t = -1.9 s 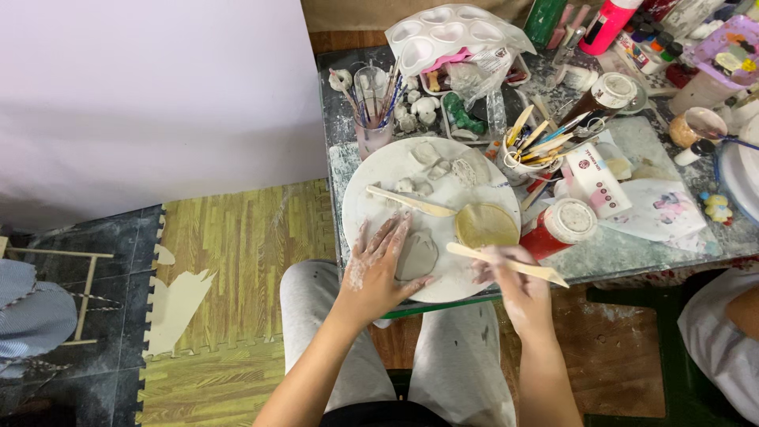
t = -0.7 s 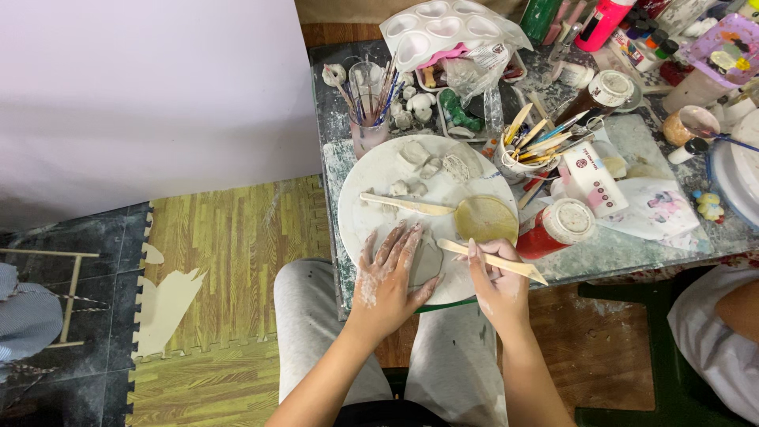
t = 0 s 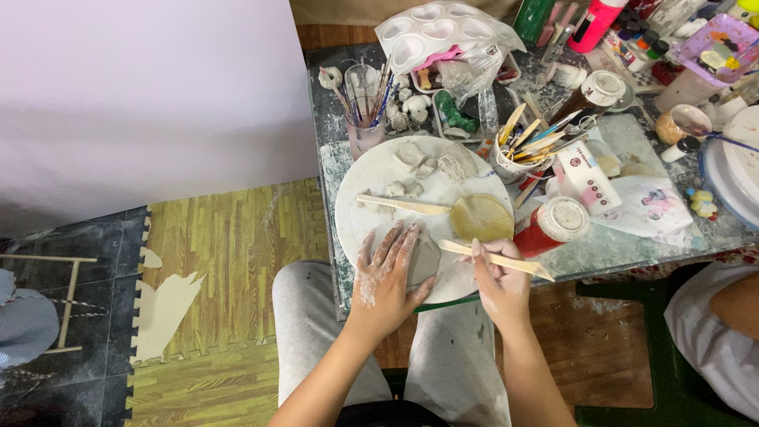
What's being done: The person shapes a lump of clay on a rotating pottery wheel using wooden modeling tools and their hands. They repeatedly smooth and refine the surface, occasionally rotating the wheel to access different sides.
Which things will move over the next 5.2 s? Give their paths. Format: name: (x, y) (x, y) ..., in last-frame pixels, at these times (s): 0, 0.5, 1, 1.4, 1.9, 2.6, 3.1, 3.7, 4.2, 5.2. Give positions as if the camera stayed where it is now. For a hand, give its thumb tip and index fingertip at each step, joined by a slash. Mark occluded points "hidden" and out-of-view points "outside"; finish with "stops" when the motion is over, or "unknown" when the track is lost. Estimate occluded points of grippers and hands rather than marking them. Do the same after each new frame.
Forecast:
wooden modeling tool with angled tip: (496, 259) (497, 267) (495, 272) (505, 265) (498, 266) (494, 259) (519, 244) (519, 245) (507, 243) (509, 223)
left hand: (434, 281)/(413, 227) (435, 279)/(415, 227) (436, 279)/(414, 228) (437, 281)/(416, 228) (437, 281)/(411, 226) (435, 281)/(432, 233) (434, 275)/(443, 240) (426, 275)/(434, 241) (423, 279)/(437, 248) (421, 285)/(436, 248)
right hand: (472, 251)/(476, 255) (474, 259)/(478, 260) (469, 270)/(475, 271) (479, 256)/(483, 262) (475, 263)/(479, 264) (470, 254)/(474, 258) (503, 229)/(505, 232) (500, 233)/(502, 228) (488, 233)/(490, 229) (493, 206)/(496, 203)

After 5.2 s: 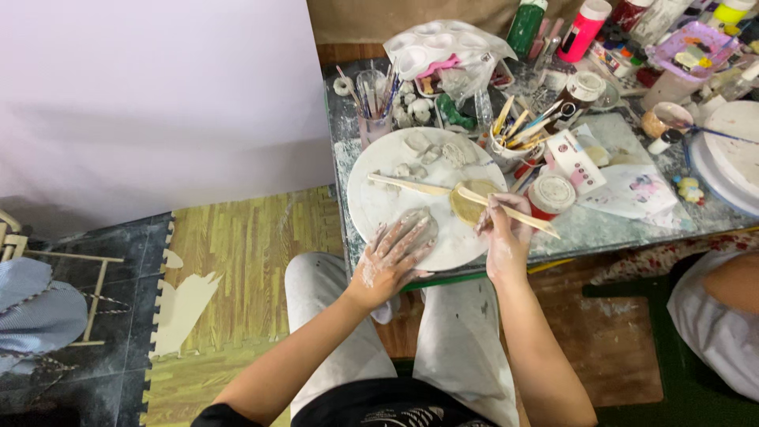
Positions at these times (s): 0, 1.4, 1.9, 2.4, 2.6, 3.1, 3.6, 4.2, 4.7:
wooden modeling tool with angled tip: (508, 211) (459, 181) stops
left hand: (427, 274)/(440, 237) (447, 274)/(440, 227) (438, 272)/(420, 222) (434, 275)/(430, 213) (424, 266)/(443, 213) (416, 267)/(451, 223) (425, 267)/(448, 228) (421, 265)/(451, 228) (422, 257)/(460, 232)
right hand: (492, 198)/(496, 196) (470, 189)/(491, 159) (433, 278)/(443, 265) (420, 266)/(432, 237) (425, 271)/(426, 233) (442, 251)/(424, 230) (438, 253)/(424, 236) (434, 264)/(413, 247) (440, 257)/(405, 254)

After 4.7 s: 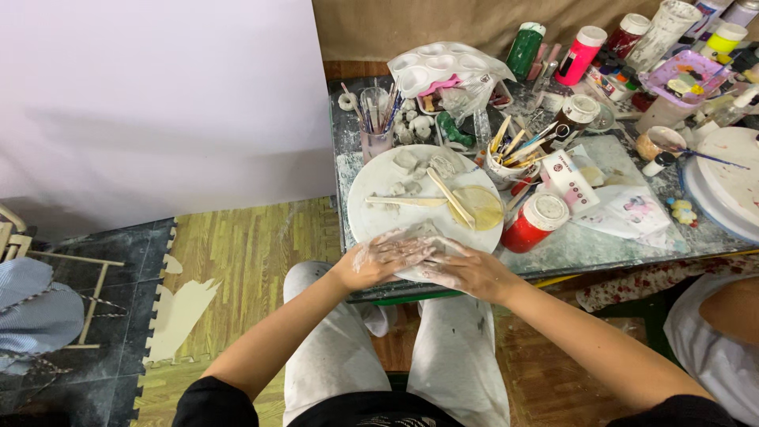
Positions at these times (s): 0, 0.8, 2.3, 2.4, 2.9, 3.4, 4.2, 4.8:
left hand: (419, 270)/(457, 246) (422, 277)/(441, 224) (430, 291)/(405, 241) (429, 292)/(407, 242) (430, 292)/(401, 239) (427, 288)/(396, 237) (423, 284)/(393, 238) (423, 282)/(398, 240)
right hand: (437, 271)/(402, 266) (436, 271)/(416, 255) (445, 293)/(473, 247) (447, 289)/(470, 245) (449, 279)/(455, 229) (449, 296)/(438, 253) (462, 273)/(450, 231) (456, 298)/(437, 259)

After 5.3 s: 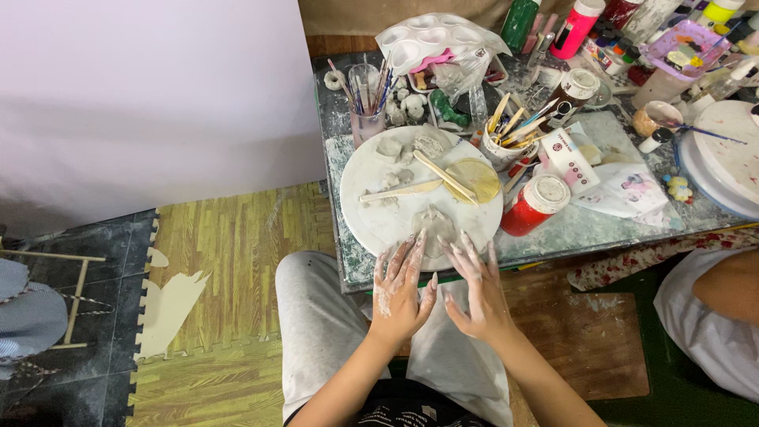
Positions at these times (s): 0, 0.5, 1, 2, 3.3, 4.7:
round yellow sponge: (472, 180) (470, 180) (476, 182) (480, 212) (450, 249) (446, 252)
left hand: (434, 281)/(420, 240) (420, 273)/(411, 240) (415, 265)/(407, 235) (446, 196)/(452, 171) (396, 237)/(395, 209) (394, 241)/(384, 204)
right hand: (449, 291)/(460, 255) (478, 184)/(473, 153) (468, 175)/(474, 156) (476, 216)/(488, 206) (463, 260)/(446, 244) (469, 263)/(445, 260)

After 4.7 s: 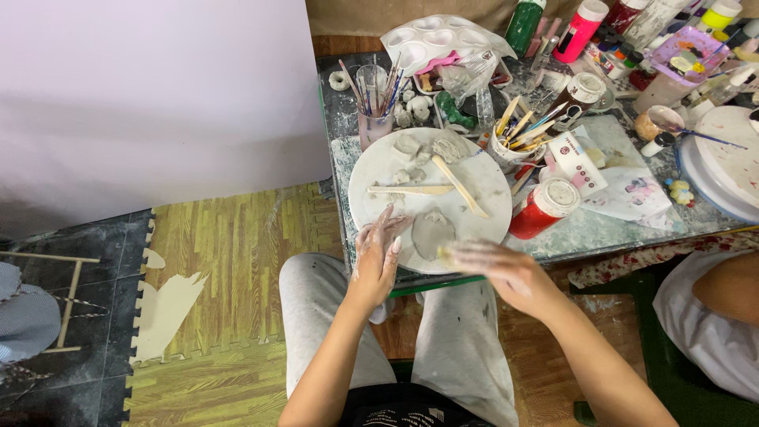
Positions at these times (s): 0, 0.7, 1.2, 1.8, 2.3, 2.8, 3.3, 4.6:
round yellow sponge: (452, 254) (423, 249) (426, 253) (448, 248) (435, 258) (466, 230) (458, 227) (465, 225)
left hand: (399, 243)/(389, 205) (403, 244)/(388, 206) (405, 245)/(378, 207) (402, 245)/(376, 206) (403, 245)/(378, 207) (409, 255)/(385, 216) (417, 257)/(393, 220) (422, 257)/(402, 223)
right hand: (473, 265)/(450, 262) (441, 259)/(413, 257) (447, 271)/(425, 267) (470, 269)/(446, 266) (463, 272)/(443, 274) (480, 251)/(464, 234) (466, 251)/(457, 226) (474, 239)/(464, 220)

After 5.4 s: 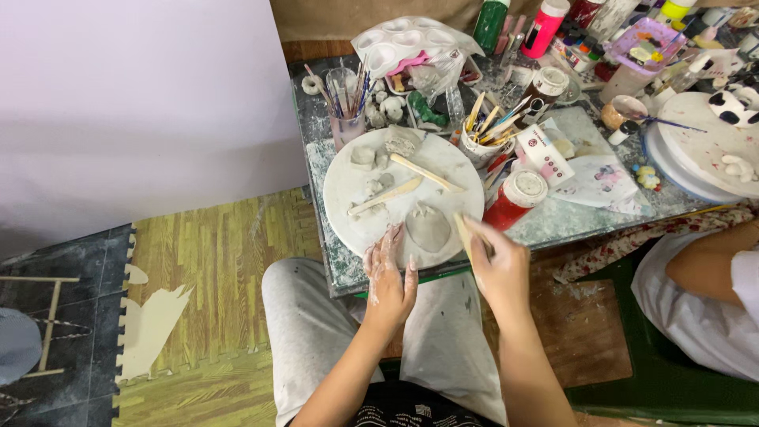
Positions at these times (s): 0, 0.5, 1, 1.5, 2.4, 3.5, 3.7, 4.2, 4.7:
round yellow sponge: (464, 236) (443, 243) (420, 240) (410, 239) (435, 250) (461, 207) (434, 231) (443, 239) (469, 232)
left hand: (413, 261)/(390, 228) (407, 259)/(393, 228) (403, 261)/(373, 225) (403, 261)/(374, 223) (403, 260)/(367, 223) (406, 258)/(386, 216) (413, 261)/(390, 222) (412, 259)/(374, 223) (404, 254)/(379, 214)
right hand: (471, 240)/(468, 220) (459, 267)/(442, 248) (437, 256)/(419, 250) (437, 266)/(420, 256) (449, 268)/(437, 252) (460, 212)/(461, 191) (436, 237)/(425, 217) (453, 251)/(436, 236) (479, 244)/(470, 227)

